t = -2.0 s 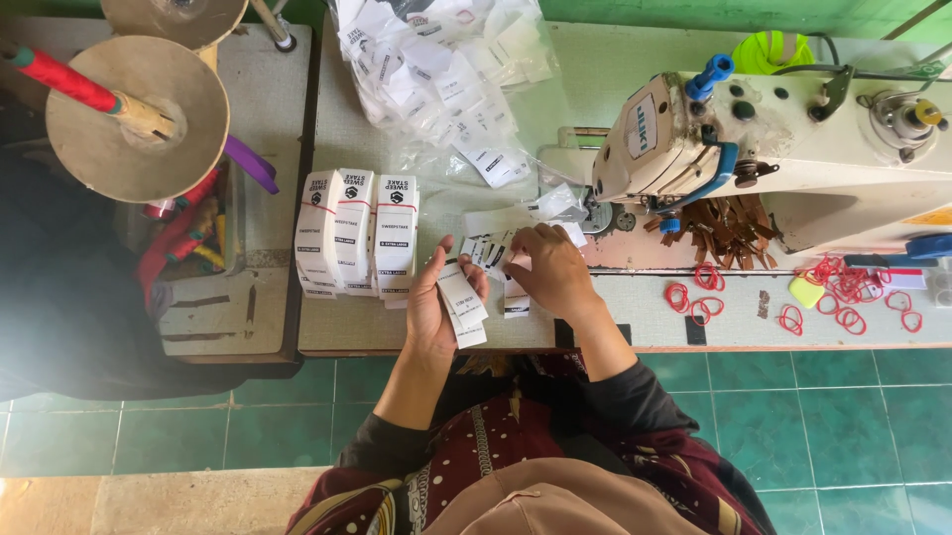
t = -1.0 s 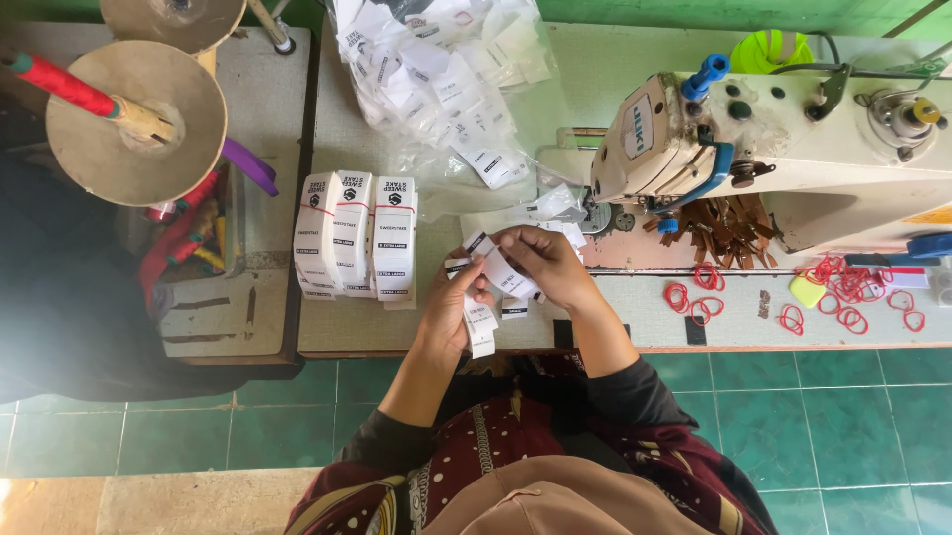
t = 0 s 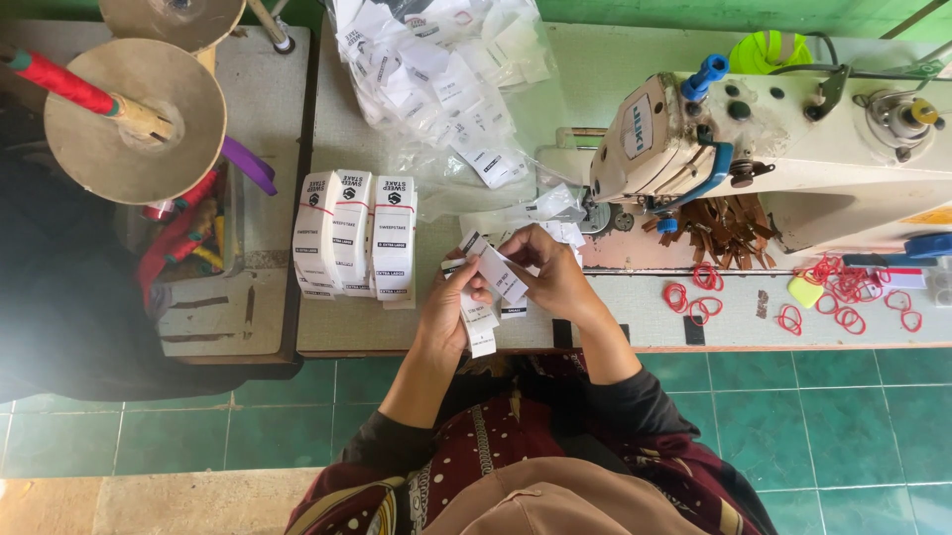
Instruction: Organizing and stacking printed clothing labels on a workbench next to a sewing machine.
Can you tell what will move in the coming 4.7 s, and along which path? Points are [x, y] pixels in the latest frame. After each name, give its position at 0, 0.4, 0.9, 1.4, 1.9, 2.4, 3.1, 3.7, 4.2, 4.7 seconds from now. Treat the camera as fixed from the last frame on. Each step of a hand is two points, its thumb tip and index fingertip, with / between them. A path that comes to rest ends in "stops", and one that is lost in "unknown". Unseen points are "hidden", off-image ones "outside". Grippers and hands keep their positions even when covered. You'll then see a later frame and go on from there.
stack of white printed labels: [476, 315] [477, 317] [473, 303] [469, 300] [464, 299] [465, 302] [474, 311] [483, 317] [475, 304] [474, 299]
white printed clothing label: hidden hidden hidden hidden hidden hidden [494, 245] [509, 254] [483, 276] hidden
left hand: [480, 256]/[467, 253] [476, 254]/[467, 249] [437, 249]/[455, 239] [453, 254]/[445, 242] [447, 248]/[444, 244] [450, 252]/[452, 246] [467, 250]/[463, 240] [506, 277]/[493, 253] [446, 239]/[461, 229] [444, 246]/[447, 237]
right hand: [503, 271]/[501, 249] [498, 269]/[497, 274] [475, 286]/[476, 274] [481, 311]/[472, 287] [497, 242]/[477, 221] [483, 239]/[478, 213] [503, 218]/[492, 231] [495, 244]/[485, 217] [502, 279]/[493, 272] [477, 298]/[474, 282]

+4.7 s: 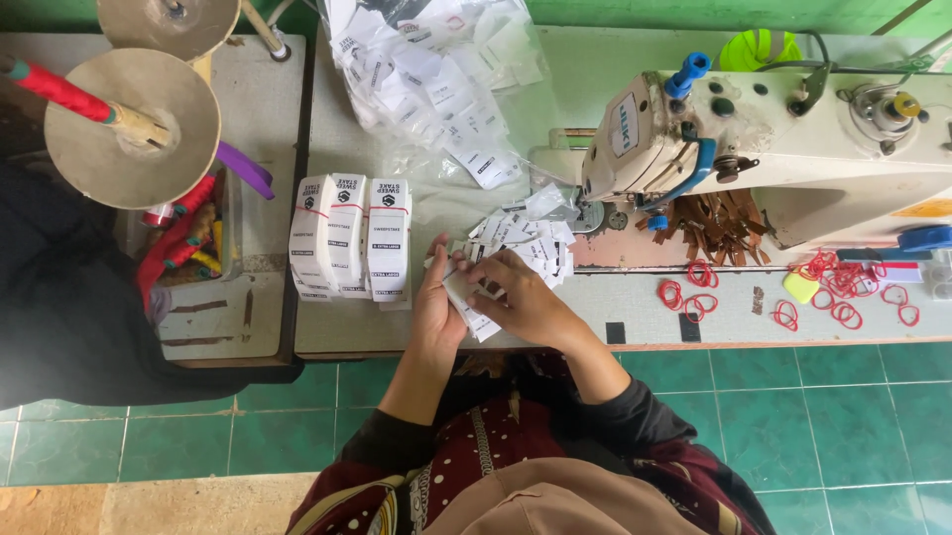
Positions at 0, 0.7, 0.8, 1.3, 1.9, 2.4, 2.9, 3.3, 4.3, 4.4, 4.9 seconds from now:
white printed clothing label: hidden hidden hidden hidden hidden hidden [506, 245] [464, 283] hidden hidden hidden
right hand: [471, 299]/[468, 283] [527, 267]/[529, 253] [519, 274]/[529, 255] [523, 263]/[523, 259] [461, 282]/[470, 266] [522, 259]/[522, 247] [519, 251]/[517, 246] [479, 280]/[481, 271] [518, 260]/[512, 252] [516, 255]/[509, 251] [463, 289]/[469, 275]

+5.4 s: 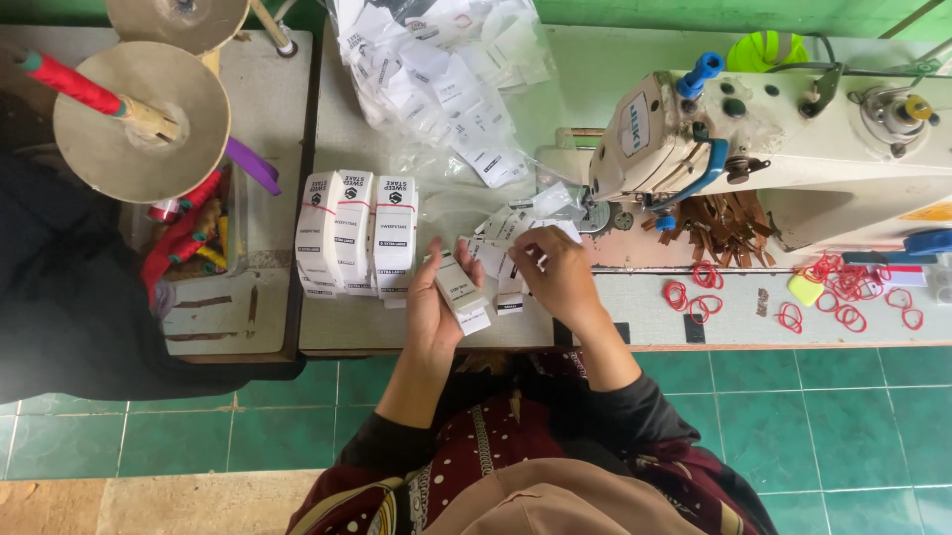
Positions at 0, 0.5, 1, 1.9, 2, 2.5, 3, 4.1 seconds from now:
stack of white printed labels: [461, 294] [457, 298] [489, 318] [466, 314] [469, 316] [475, 322] [485, 306] [469, 302]
white printed clothing label: hidden [509, 286] [492, 315] hidden hidden hidden hidden hidden
white printed clothing label: hidden hidden hidden [507, 286] [510, 293] [507, 262] hidden hidden
left hand: [435, 249]/[439, 239] [433, 250]/[435, 240] [471, 250]/[510, 253] [461, 255]/[463, 253] [475, 262]/[472, 255] [492, 263]/[495, 264] [467, 253]/[468, 241] [456, 253]/[456, 243]
right hand: [517, 248]/[517, 245] [516, 264]/[510, 260] [514, 282]/[490, 273] [518, 263]/[508, 258] [520, 271]/[514, 274] [537, 266]/[507, 248] [487, 302]/[485, 290] [538, 247]/[530, 242]

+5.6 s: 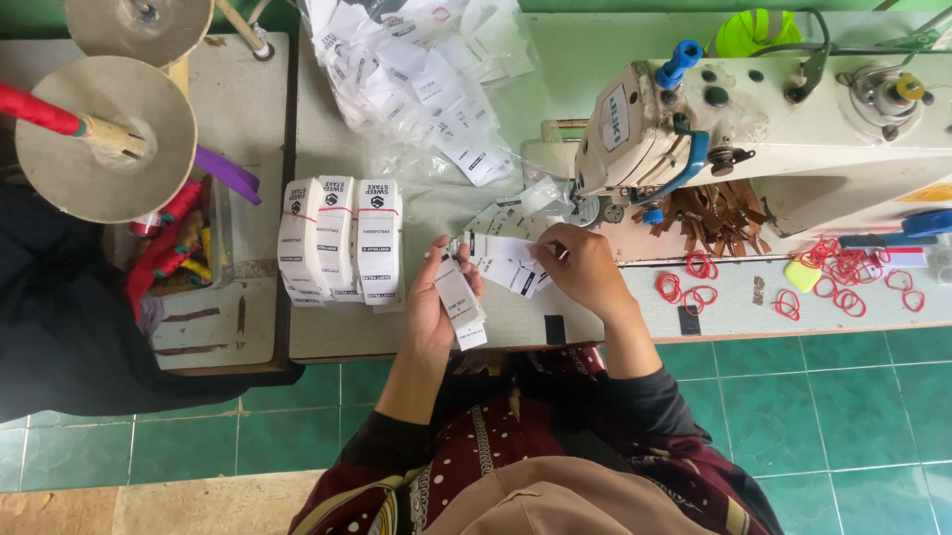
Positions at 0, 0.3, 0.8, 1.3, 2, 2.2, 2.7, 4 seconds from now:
stack of white printed labels: [460, 300] [471, 304] [467, 299] [465, 302] [454, 276] [461, 282] stops
white printed clothing label: [500, 248] [470, 295] hidden hidden hidden hidden hidden hidden
left hand: [438, 253]/[444, 238] [456, 260]/[445, 234] [445, 250]/[451, 232] [440, 248]/[429, 231] [438, 253]/[446, 246] [433, 250]/[444, 248] [447, 251]/[457, 249] [431, 252]/[481, 248]
right hand: [539, 250]/[539, 247] [487, 288]/[488, 264] [477, 313]/[475, 280] [471, 303]/[468, 289] [470, 298]/[472, 286] [464, 298]/[472, 279] [472, 297]/[476, 292] [471, 310]/[461, 291]

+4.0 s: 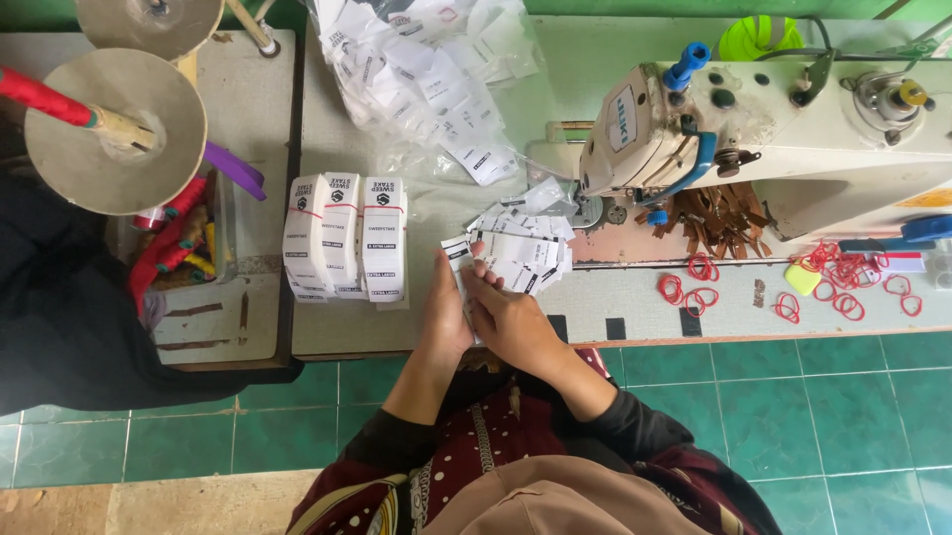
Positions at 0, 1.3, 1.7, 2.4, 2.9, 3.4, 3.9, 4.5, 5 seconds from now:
stack of white printed labels: [464, 279] [484, 310] [484, 312] [487, 316] [484, 316] [485, 318] [462, 301] [458, 301] [448, 281]
left hand: [434, 250]/[483, 247] [500, 275]/[499, 277] [504, 279]/[504, 279] [511, 283]/[507, 284] [507, 283]/[504, 281] [508, 284]/[505, 280] [448, 251]/[447, 233] [434, 247]/[440, 237] [419, 248]/[428, 232]
right hand: [474, 308]/[464, 289] [484, 268]/[472, 248] [484, 265]/[473, 257] [491, 271]/[482, 267] [491, 267]/[485, 265] [487, 271]/[482, 272] [520, 250]/[516, 245] [510, 247]/[504, 242] [462, 281]/[460, 278]

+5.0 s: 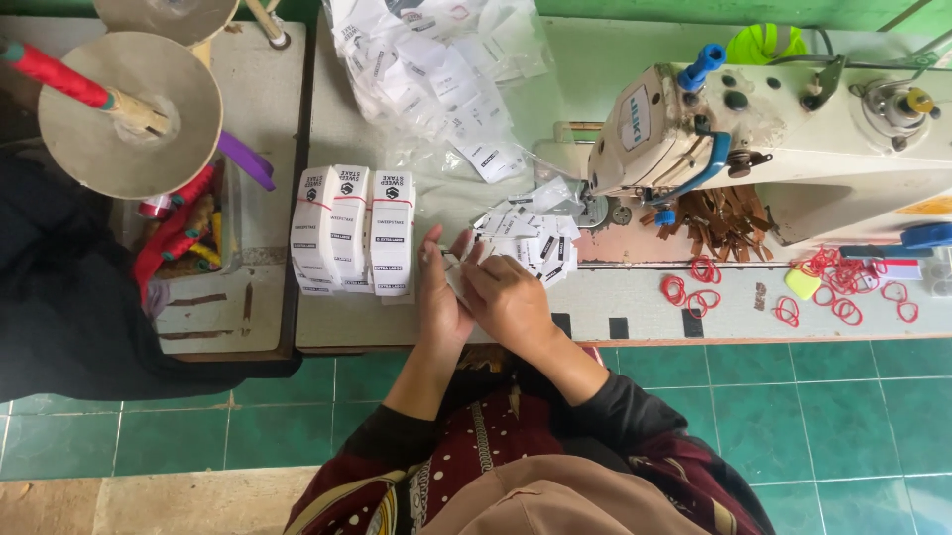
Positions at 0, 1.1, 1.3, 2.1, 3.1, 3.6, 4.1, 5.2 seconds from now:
stack of white printed labels: [455, 278] [464, 303] [465, 303] [474, 308] [458, 300] stops
white printed clothing label: hidden [517, 268] [532, 278] [490, 305] hidden hidden hidden hidden
left hand: [427, 245]/[436, 230] [459, 250]/[459, 241] [449, 243]/[454, 237] [466, 250]/[471, 236] [425, 240]/[442, 239] [425, 239]/[446, 238] [426, 239]/[446, 236] [440, 247]/[442, 242]
right hand: [470, 278]/[468, 275] [531, 266]/[536, 260] [535, 291]/[550, 274] [482, 276]/[464, 265] [516, 262]/[509, 246] [519, 256]/[516, 231] [506, 259]/[505, 253] [526, 251]/[519, 238]

